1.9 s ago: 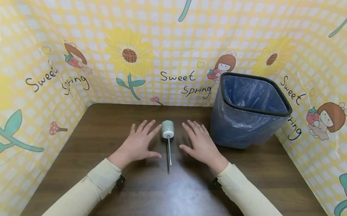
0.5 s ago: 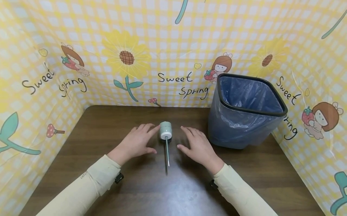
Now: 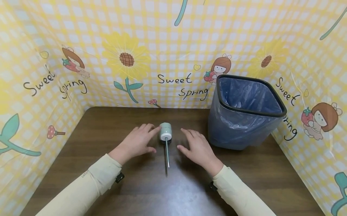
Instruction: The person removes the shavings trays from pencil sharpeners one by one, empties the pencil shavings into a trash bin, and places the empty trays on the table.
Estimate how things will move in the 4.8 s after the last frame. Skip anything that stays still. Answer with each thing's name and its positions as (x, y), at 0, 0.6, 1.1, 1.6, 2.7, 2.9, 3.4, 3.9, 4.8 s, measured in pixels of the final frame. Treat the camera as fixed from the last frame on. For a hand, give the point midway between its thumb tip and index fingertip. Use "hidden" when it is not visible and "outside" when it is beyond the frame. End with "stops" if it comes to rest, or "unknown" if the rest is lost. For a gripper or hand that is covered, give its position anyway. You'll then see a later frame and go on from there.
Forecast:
left hand: (154, 138) (154, 137) (154, 136) (155, 135) (157, 131) (158, 130) (161, 129) (162, 131) (163, 131)

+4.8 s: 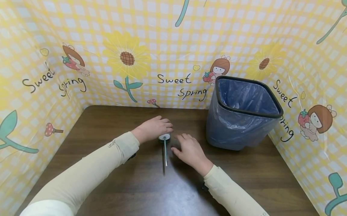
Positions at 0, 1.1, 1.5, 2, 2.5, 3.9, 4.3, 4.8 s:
left hand: (161, 130) (157, 129) (156, 129) (154, 130) (154, 134) stops

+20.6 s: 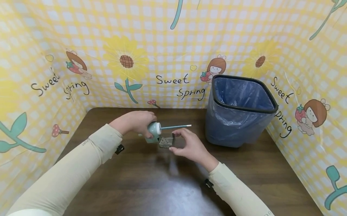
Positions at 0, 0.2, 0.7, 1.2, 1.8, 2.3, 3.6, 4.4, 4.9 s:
mint green pencil sharpener with pencil: (153, 131) (153, 131) (154, 133) (154, 135) (154, 137) (154, 138) (154, 141) (155, 143) (154, 144)
left hand: (148, 130) (149, 131) (149, 133) (149, 134) (149, 136) (149, 137) (150, 138) (149, 142) (150, 143)

